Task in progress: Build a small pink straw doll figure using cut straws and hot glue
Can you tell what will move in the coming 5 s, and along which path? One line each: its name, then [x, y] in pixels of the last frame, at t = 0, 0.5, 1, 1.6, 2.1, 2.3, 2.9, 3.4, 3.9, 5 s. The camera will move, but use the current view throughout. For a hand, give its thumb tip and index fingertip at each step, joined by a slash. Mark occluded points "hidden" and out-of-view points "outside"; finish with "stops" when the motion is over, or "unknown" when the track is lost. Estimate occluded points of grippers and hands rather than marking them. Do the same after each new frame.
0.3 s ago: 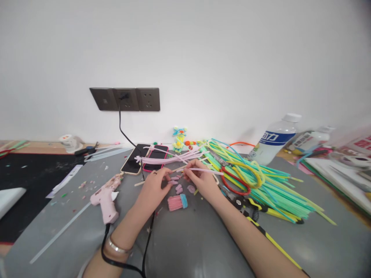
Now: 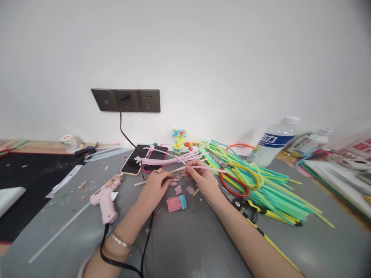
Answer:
pink pipe cleaner: [202, 168] [203, 167] [201, 173] [202, 175] [203, 176] [203, 176] [203, 176] [201, 196] [206, 187] [201, 174]
small folded pink pipe cleaner piece: [175, 179] [175, 176] [175, 176] [175, 176] [176, 175] [175, 175] [177, 175] [178, 177] [166, 175] [178, 186]
left hand: [169, 179]/[175, 179] [170, 176]/[173, 178] [174, 177]/[173, 178] [174, 178]/[173, 178] [172, 176]/[172, 177] [172, 176]/[172, 176] [174, 178]/[178, 176] [178, 182]/[178, 178] [168, 176]/[169, 176] [180, 180]/[177, 187]
right hand: [185, 166]/[188, 168] [186, 166]/[189, 169] [181, 173]/[183, 175] [179, 175]/[185, 176] [179, 176]/[182, 175] [179, 175]/[180, 176] [181, 174]/[180, 176] [184, 179]/[181, 181] [185, 176]/[182, 177] [180, 179]/[179, 182]

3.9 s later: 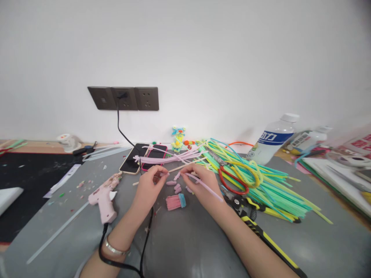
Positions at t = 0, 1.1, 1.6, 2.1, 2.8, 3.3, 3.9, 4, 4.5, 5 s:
pink pipe cleaner: [205, 186] [200, 173] [199, 177] [188, 196] [197, 171] [190, 175] [194, 174] [193, 173] [190, 173] [196, 175]
small folded pink pipe cleaner piece: [165, 175] [177, 185] [173, 181] [171, 176] [178, 184] [181, 192] stops
left hand: [167, 175]/[168, 175] [179, 179]/[176, 186] [175, 175]/[171, 182] [171, 172]/[167, 180] [181, 181]/[176, 186] [186, 190]/[176, 197] [186, 190]/[178, 198] [187, 192]/[178, 198] [185, 190]/[176, 196] [184, 188]/[177, 194]
right hand: [184, 175]/[181, 176] [179, 178]/[178, 181] [180, 177]/[180, 179] [171, 184]/[172, 184] [181, 180]/[180, 180] [182, 185]/[181, 190] [183, 188]/[182, 191] [183, 188]/[182, 190] [182, 183]/[181, 187] [182, 182]/[182, 186]

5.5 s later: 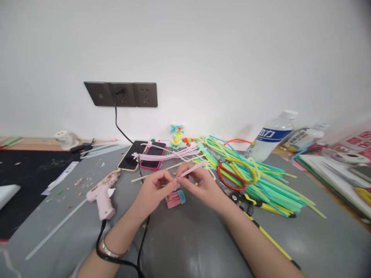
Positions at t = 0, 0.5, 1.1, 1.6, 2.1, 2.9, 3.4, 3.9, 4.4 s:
pink pipe cleaner: [192, 169] [191, 166] [192, 187] [186, 180] [188, 171] [190, 169] [183, 168] [186, 165] [173, 160]
small folded pink pipe cleaner piece: [177, 184] [177, 184] [175, 179] [170, 176] [172, 176] [176, 179] [174, 177] stops
left hand: [179, 180]/[172, 188] [180, 182]/[175, 189] [175, 175]/[173, 183] [173, 173]/[167, 181] [175, 174]/[168, 182] [179, 181]/[175, 181] [177, 178]/[173, 181] [174, 173]/[171, 178] [174, 170]/[171, 175]
right hand: [178, 177]/[178, 180] [179, 176]/[179, 179] [177, 179]/[176, 183] [177, 178]/[169, 177] [176, 174]/[175, 177] [177, 175]/[180, 177] [175, 176]/[177, 177] [173, 178]/[174, 181] [174, 176]/[177, 180]

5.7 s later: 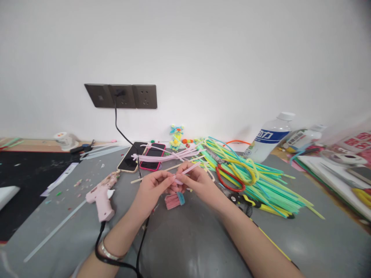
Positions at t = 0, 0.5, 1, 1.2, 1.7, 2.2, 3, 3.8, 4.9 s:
pink pipe cleaner: [187, 171] [189, 171] [188, 172] [188, 172] [175, 165] [175, 166] [187, 169] [184, 177] [175, 181]
left hand: [176, 176]/[176, 181] [174, 179]/[173, 177] [176, 180]/[173, 180] [177, 178]/[174, 179] [173, 173]/[172, 178] [173, 175]/[171, 179] [177, 182]/[168, 177] [171, 173]/[163, 174] [171, 180]/[173, 180]

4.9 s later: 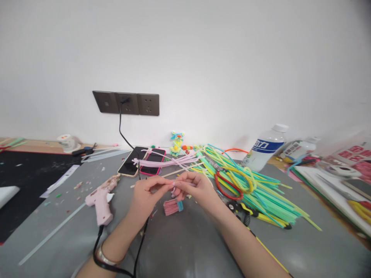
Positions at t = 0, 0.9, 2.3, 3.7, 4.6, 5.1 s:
pink pipe cleaner: [174, 186] [186, 178] [183, 183] [175, 189] [181, 200] [176, 194]
small folded pink pipe cleaner piece: [173, 188] [175, 191] [173, 201] [171, 184] [177, 215] [176, 202]
left hand: [171, 185]/[173, 185] [176, 186]/[175, 191] [179, 195]/[174, 201] [170, 178]/[171, 184] [183, 210]/[178, 214] [179, 194]/[174, 205]
right hand: [174, 183]/[175, 187] [178, 185]/[178, 186] [175, 191]/[177, 191] [171, 190]/[171, 189] [180, 206]/[179, 207] [176, 188]/[178, 191]

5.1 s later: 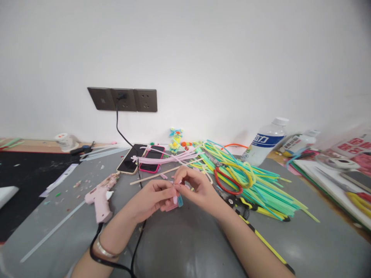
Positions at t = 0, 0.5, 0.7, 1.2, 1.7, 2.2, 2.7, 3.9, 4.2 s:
pink pipe cleaner: [175, 190] [175, 187] [173, 184] [171, 178] [172, 178] [172, 179] [164, 177] [164, 177] hidden
small folded pink pipe cleaner piece: [175, 198] [175, 189] [174, 186] [171, 178] [172, 178] [172, 179] [164, 177] [164, 177] hidden
pink pipe cleaner: hidden hidden hidden hidden hidden hidden [181, 163] [183, 164] [194, 156]
left hand: [178, 190]/[174, 201] [176, 181]/[174, 188] [172, 178]/[173, 183] [173, 177]/[172, 181] [170, 179]/[171, 180] [172, 180]/[172, 182] [162, 176]/[163, 179] [161, 176]/[165, 177] [165, 186]/[169, 185]
right hand: [175, 184]/[177, 187] [177, 184]/[180, 190] [178, 185]/[172, 188] [175, 179]/[172, 180] [175, 178]/[175, 182] [174, 178]/[176, 182] [184, 171]/[179, 165] [196, 167]/[196, 173] [189, 163]/[189, 168]

